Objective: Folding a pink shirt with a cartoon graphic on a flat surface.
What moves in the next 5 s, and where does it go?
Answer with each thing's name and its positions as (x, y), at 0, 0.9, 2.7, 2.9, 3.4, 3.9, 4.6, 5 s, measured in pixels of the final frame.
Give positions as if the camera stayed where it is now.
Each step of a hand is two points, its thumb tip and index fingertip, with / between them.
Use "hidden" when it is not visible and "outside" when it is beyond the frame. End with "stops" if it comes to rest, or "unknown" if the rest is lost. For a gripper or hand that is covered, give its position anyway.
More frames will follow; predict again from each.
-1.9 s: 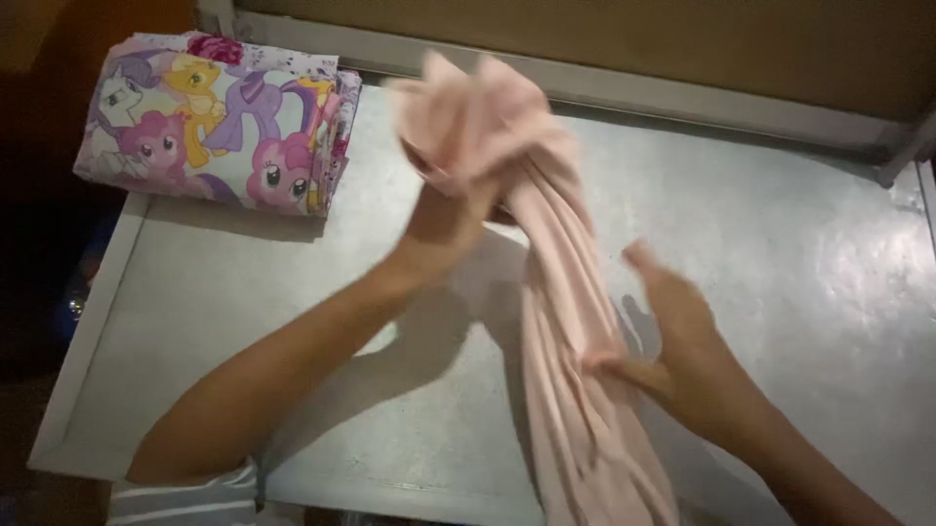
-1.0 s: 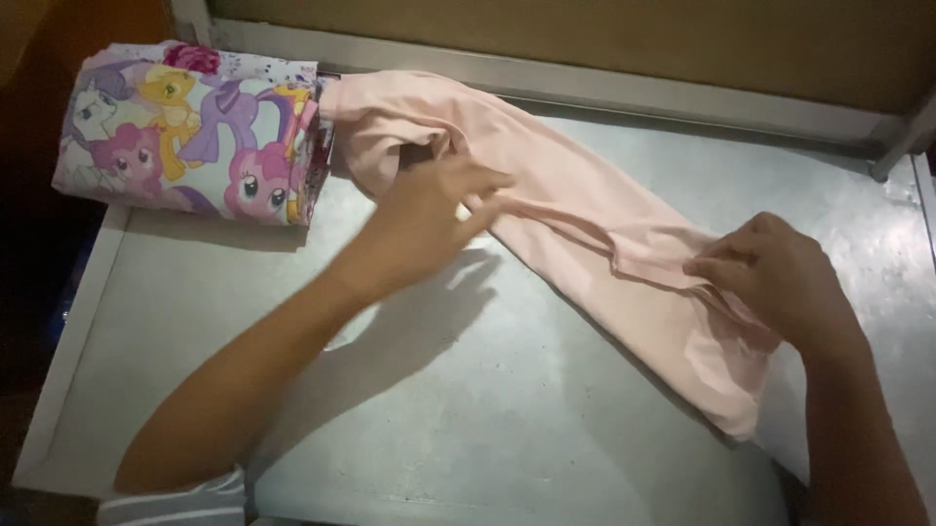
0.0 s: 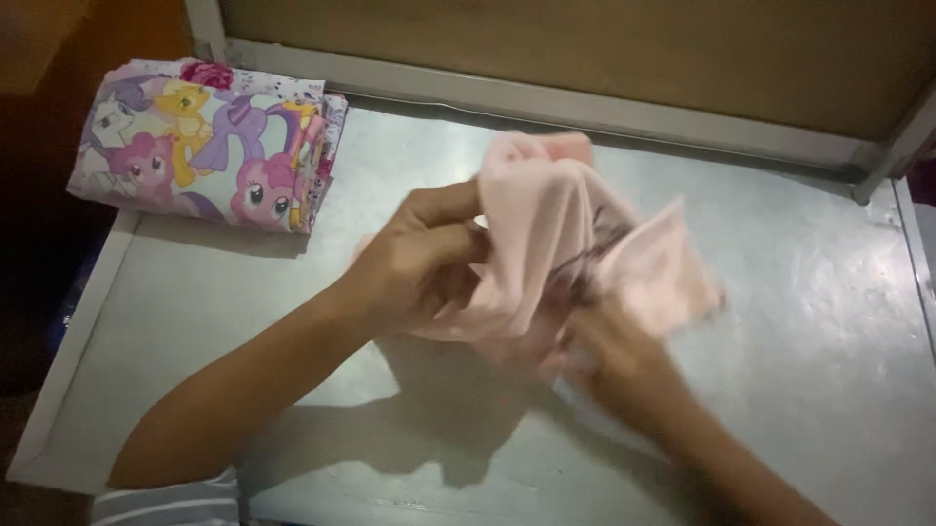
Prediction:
pink Hello Kitty shirt: (556, 248) (522, 185) (547, 272) (537, 312) (530, 301) (534, 306) (544, 303) (554, 326)
left hand: (487, 244)/(537, 203) (411, 201)/(425, 151) (291, 452)/(324, 340) (278, 431)/(329, 322) (437, 220)/(423, 188) (441, 231)/(429, 165) (369, 427)/(411, 376) (309, 499)/(350, 447)
right hand: (542, 377)/(553, 341) (761, 188)/(762, 183) (878, 361)/(875, 373) (817, 310)/(798, 297) (667, 265)/(686, 264) (625, 322)/(628, 300) (801, 359)/(800, 343) (823, 493)/(791, 456)

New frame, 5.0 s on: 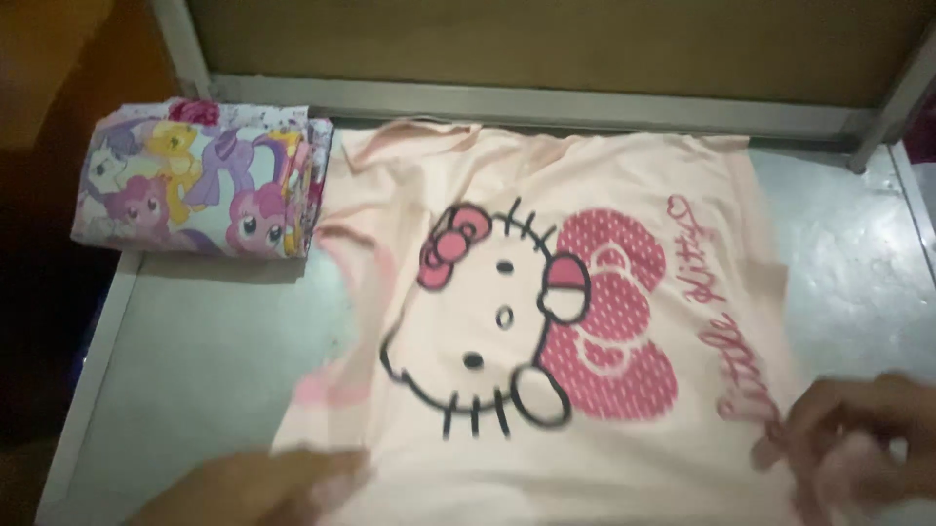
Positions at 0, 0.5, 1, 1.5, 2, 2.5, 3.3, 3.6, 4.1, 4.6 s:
pink Hello Kitty shirt: (544, 321) (537, 356) (552, 347) (550, 349) (556, 348) (559, 355) (559, 361) (558, 357) stops
left hand: (311, 510)/(351, 456) (382, 247)/(370, 203) (441, 196)/(414, 146) (520, 263)/(504, 205) (510, 256)/(497, 206) (458, 218)/(428, 192) (540, 296)/(538, 232) (494, 246)/(475, 184) (503, 236)/(483, 178) (477, 222)/(435, 156)
right hand: (832, 471)/(799, 436) (694, 256)/(703, 221) (688, 257)/(723, 206) (542, 262)/(564, 202) (545, 269)/(572, 207) (591, 249)/(611, 225) (552, 301)/(565, 235) (649, 241)/(672, 197) (633, 241)/(658, 183) (667, 228)/(696, 189)

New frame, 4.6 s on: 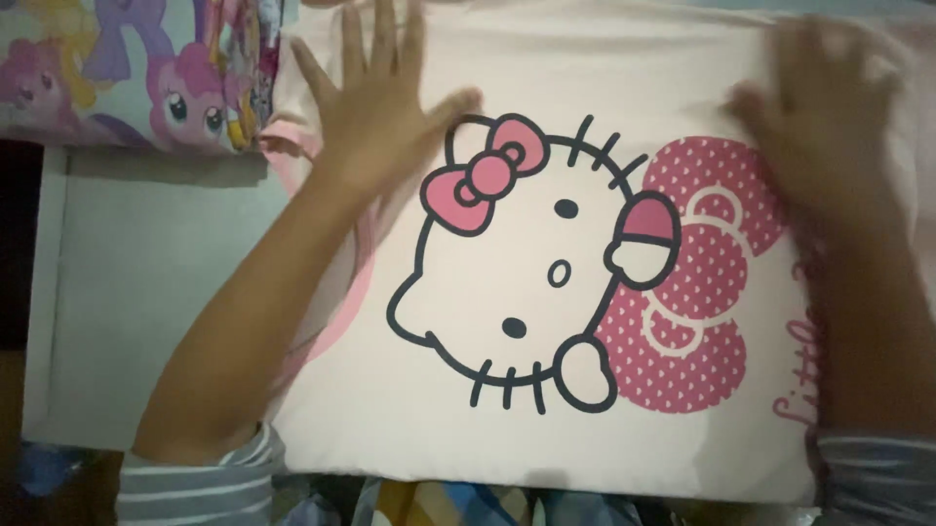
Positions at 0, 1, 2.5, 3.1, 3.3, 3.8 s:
left hand: (480, 102)/(417, 4) (456, 95)/(419, 9) (549, 184)/(540, 100) (487, 112)/(432, 30) (546, 159)/(505, 61) (548, 168)/(531, 88)
right hand: (731, 100)/(781, 39) (761, 117)/(815, 72) (580, 202)/(605, 102) (784, 95)/(847, 44) (646, 134)/(706, 34) (596, 164)/(614, 99)

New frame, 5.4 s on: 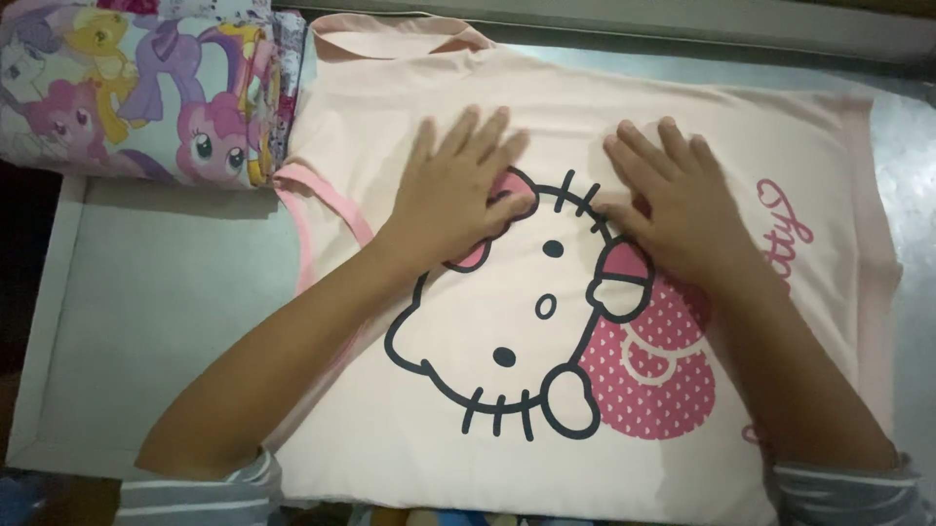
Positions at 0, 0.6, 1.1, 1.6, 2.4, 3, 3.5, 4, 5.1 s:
left hand: (529, 203)/(521, 132) (457, 137)/(417, 61) (535, 207)/(533, 133) (523, 193)/(507, 109) (518, 225)/(518, 148) (517, 230)/(517, 153) (485, 185)/(467, 118) (466, 161)/(444, 88) (525, 230)/(519, 157)
right hand: (598, 202)/(618, 135) (732, 147)/(774, 103) (580, 221)/(595, 145) (653, 176)/(691, 111) (565, 220)/(584, 147) (566, 222)/(588, 152) (660, 156)/(690, 101) (702, 145)/(750, 94) (563, 228)/(598, 150)

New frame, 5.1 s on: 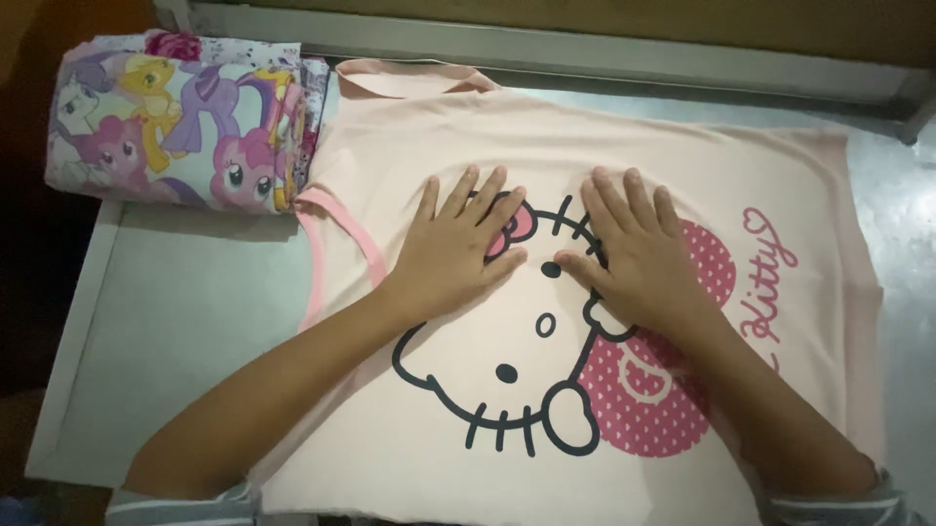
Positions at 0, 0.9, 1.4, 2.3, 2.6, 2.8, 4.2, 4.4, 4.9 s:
left hand: (523, 256)/(519, 189) (481, 260)/(468, 187) (527, 229)/(524, 161) (457, 176)/(430, 113) (478, 188)/(454, 129) (526, 237)/(523, 176) (471, 187)/(435, 115) (518, 210)/(501, 118) (511, 244)/(515, 170)
right hand: (559, 255)/(592, 184) (719, 219)/(767, 224) (583, 221)/(608, 157) (711, 189)/(756, 149) (675, 191)/(714, 138) (570, 244)/(588, 175) (710, 182)/(762, 133) (673, 187)/(720, 129) (604, 241)/(642, 171)

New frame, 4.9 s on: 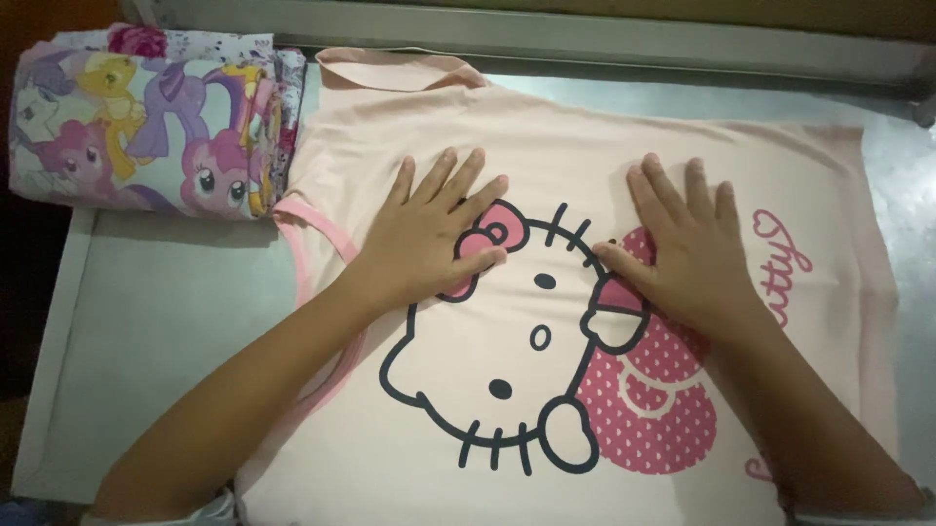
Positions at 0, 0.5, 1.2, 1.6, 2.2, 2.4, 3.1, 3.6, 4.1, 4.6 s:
left hand: (501, 259)/(502, 178) (509, 258)/(505, 178) (509, 250)/(512, 178) (503, 239)/(482, 161) (473, 245)/(456, 166) (460, 223)/(445, 158) (448, 215)/(424, 149) (483, 264)/(494, 195) (480, 243)/(459, 172) (445, 208)/(412, 148)
right hand: (601, 251)/(640, 174) (597, 253)/(656, 167) (579, 253)/(593, 186) (614, 220)/(652, 158) (690, 210)/(734, 145) (690, 203)/(747, 140) (725, 193)/(758, 164) (609, 250)/(625, 186) (708, 204)/(769, 145) (708, 199)/(761, 145)

